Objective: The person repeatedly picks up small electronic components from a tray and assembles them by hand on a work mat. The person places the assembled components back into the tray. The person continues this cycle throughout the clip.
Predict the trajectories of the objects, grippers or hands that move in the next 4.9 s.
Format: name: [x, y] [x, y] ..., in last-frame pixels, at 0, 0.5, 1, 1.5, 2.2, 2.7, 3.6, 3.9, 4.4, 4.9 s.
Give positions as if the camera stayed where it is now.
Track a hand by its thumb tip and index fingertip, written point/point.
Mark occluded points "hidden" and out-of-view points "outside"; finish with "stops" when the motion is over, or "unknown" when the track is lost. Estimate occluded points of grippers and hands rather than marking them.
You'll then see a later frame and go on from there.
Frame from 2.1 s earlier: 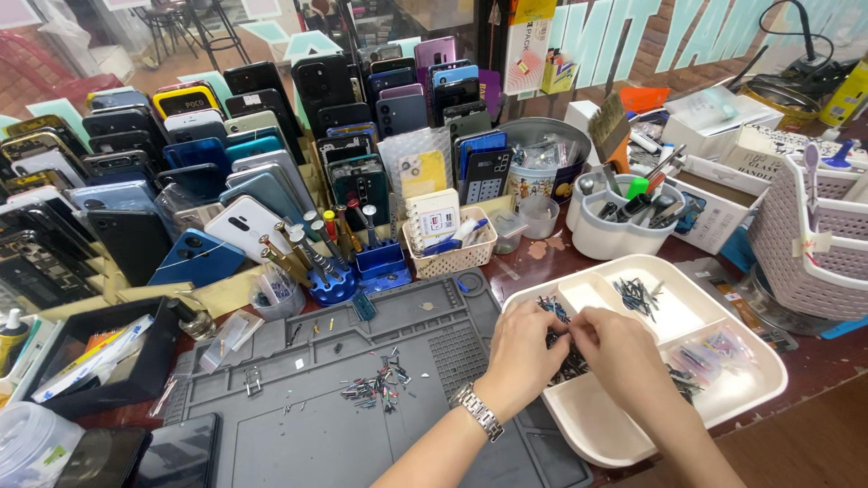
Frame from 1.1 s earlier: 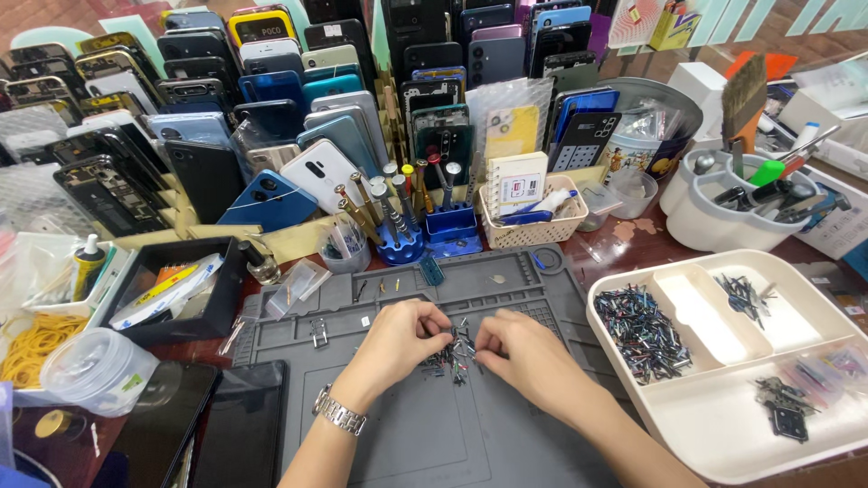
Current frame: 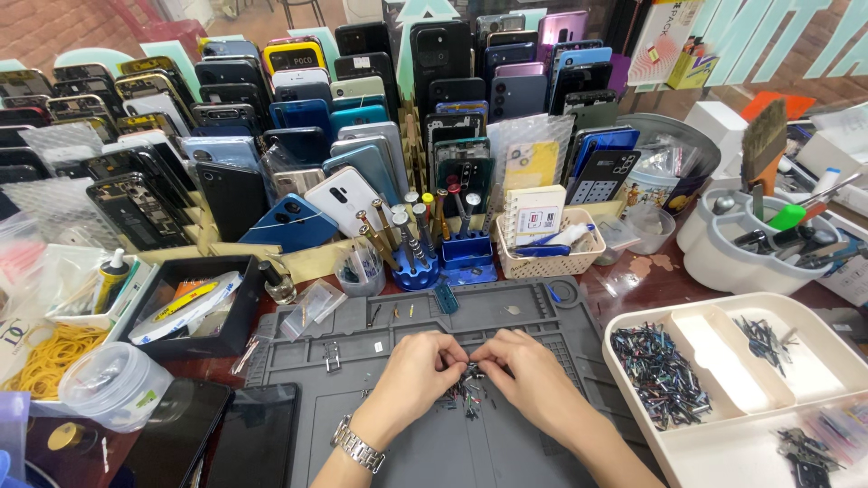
left hand: [463, 369]/[460, 364] [468, 374]/[460, 368] [472, 357]/[468, 354] [469, 370]/[464, 355] [477, 379]/[468, 360] [471, 358]/[463, 358] [681, 344]/[670, 344] [681, 357]/[672, 354] [489, 335]/[484, 335] [447, 386]/[438, 372]
right hand: [481, 369]/[477, 361] [477, 374]/[484, 369] [478, 353]/[478, 350] [494, 345]/[495, 343] [493, 358]/[493, 354] [487, 361]/[483, 352] [690, 346]/[685, 344] [696, 370]/[696, 361] [524, 379]/[521, 353] [473, 381]/[469, 359]

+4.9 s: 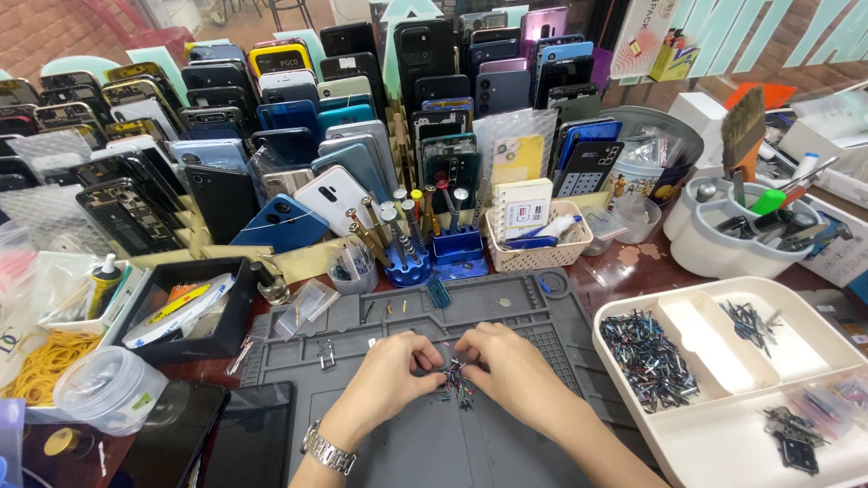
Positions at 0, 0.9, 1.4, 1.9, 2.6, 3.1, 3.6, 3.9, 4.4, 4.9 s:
pile of small multicolored phone parts: [454, 378] [445, 376] [446, 377] [448, 379] [451, 370] [452, 362] [460, 359] [458, 355] [452, 359] [451, 369]
left hand: [443, 380]/[434, 367] [407, 369]/[402, 359] [438, 384]/[430, 369] [434, 392]/[423, 372] [438, 366]/[426, 354] [455, 366]/[437, 346] [456, 352]/[444, 346] [459, 366]/[454, 341] [459, 362]/[455, 350] [453, 351]/[450, 348]
right hand: [468, 374]/[464, 353] [467, 354]/[457, 353] [455, 389]/[455, 370] [448, 399]/[447, 376] [469, 362]/[484, 347] [480, 364]/[491, 343] [489, 357]/[496, 342] [487, 365]/[484, 347] [468, 363]/[470, 352] [465, 353]/[471, 351]

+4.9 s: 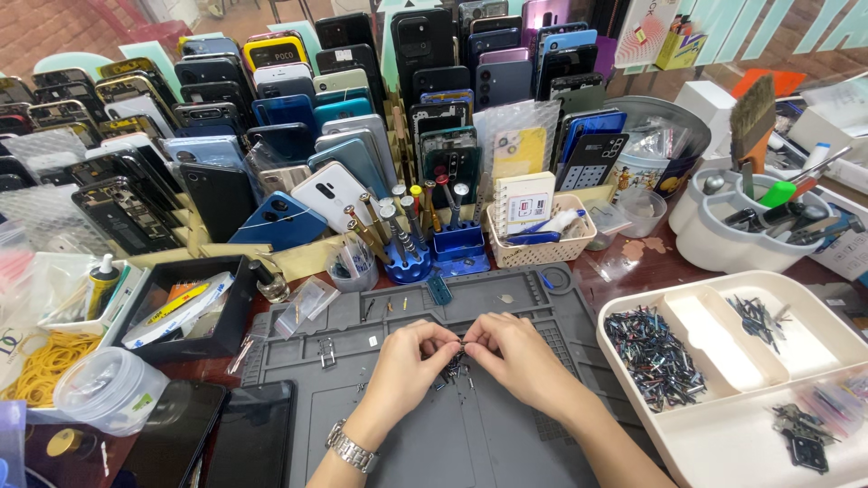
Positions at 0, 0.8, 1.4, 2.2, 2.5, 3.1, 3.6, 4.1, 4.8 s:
left hand: [456, 349]/[453, 346] [464, 345]/[464, 346] [649, 308]/[637, 305] [572, 305]/[571, 289] [479, 348]/[476, 341] [453, 361]/[447, 347] [447, 354]/[444, 340] [450, 362]/[446, 348] [460, 329]/[460, 327]
right hand: [468, 351]/[474, 348] [475, 340]/[482, 344] [665, 299]/[670, 299] [629, 311]/[631, 302] [504, 387]/[516, 378] [478, 362]/[482, 347] [480, 357]/[490, 351] [466, 362]/[470, 346] [477, 335]/[483, 328]

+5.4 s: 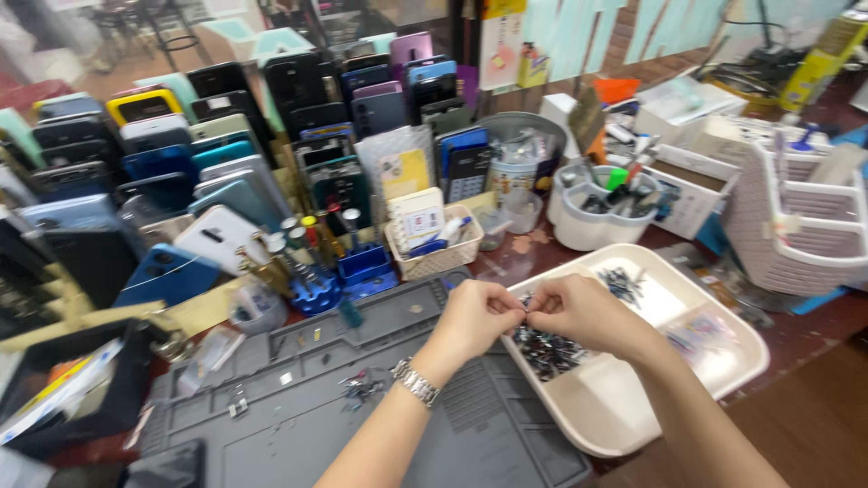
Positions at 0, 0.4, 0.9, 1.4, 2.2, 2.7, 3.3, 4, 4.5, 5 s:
left hand: [521, 316]/[519, 312] [566, 338]/[570, 328] [551, 341]/[543, 330] [364, 372]/[358, 365] [361, 397]/[351, 379] [358, 397]/[349, 383] [352, 368]/[357, 370] [370, 348]/[383, 348] [548, 326]/[544, 325] [567, 347]/[559, 335]
right hand: [535, 321]/[541, 319] [592, 335]/[593, 330] [562, 317]/[574, 317] [403, 370]/[404, 360] [386, 366]/[388, 357] [370, 395]/[367, 372] [365, 371]/[370, 370] [387, 354]/[389, 356] [565, 327]/[569, 333] [579, 339]/[578, 327]

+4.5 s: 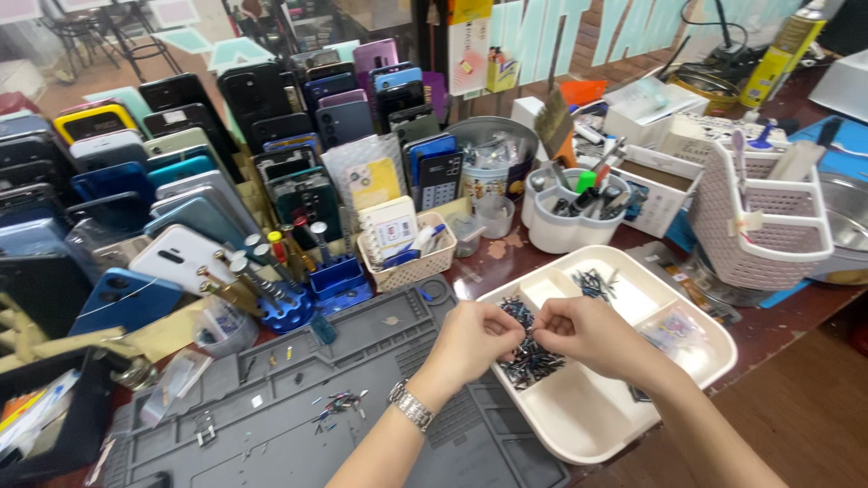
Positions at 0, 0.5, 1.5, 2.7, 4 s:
left hand: [520, 337]/[516, 336] [539, 358]/[532, 346] [329, 415]/[324, 402] [330, 398]/[326, 394] [328, 375]/[338, 371]
right hand: [537, 337]/[542, 342] [551, 349]/[550, 337] [350, 410]/[352, 399] [339, 390]/[346, 380] [341, 365]/[341, 372]

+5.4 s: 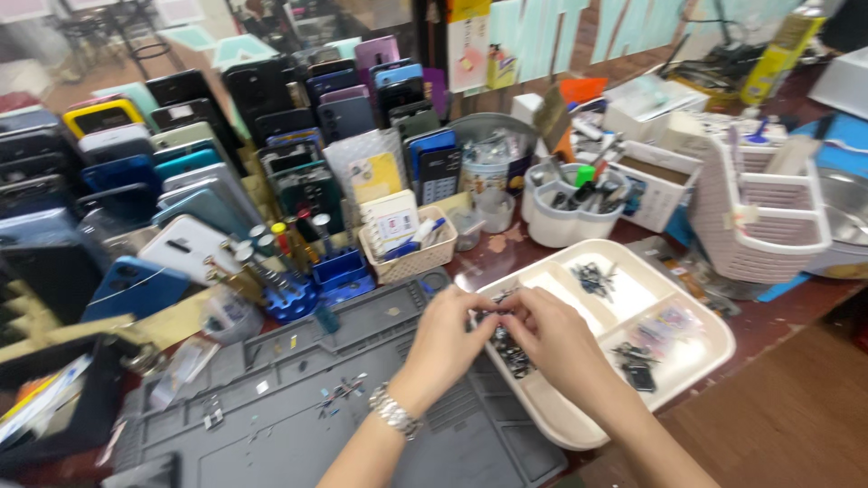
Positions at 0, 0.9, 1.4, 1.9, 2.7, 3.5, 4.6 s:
pile of small multicolored phone parts: [342, 393] [338, 397] [330, 406] [330, 406] [330, 406] [330, 406] [322, 407]
left hand: [494, 320]/[490, 309] [330, 406]/[322, 395] [324, 382]/[325, 380] [327, 373]/[334, 375] [347, 357]/[352, 357] [496, 310]/[491, 305] [308, 413]/[303, 400]
right hand: [505, 325]/[509, 312] [347, 400]/[351, 390] [344, 374]/[350, 373] [334, 369]/[329, 367] [353, 351]/[353, 355] [510, 306]/[512, 301] [331, 405]/[325, 388]

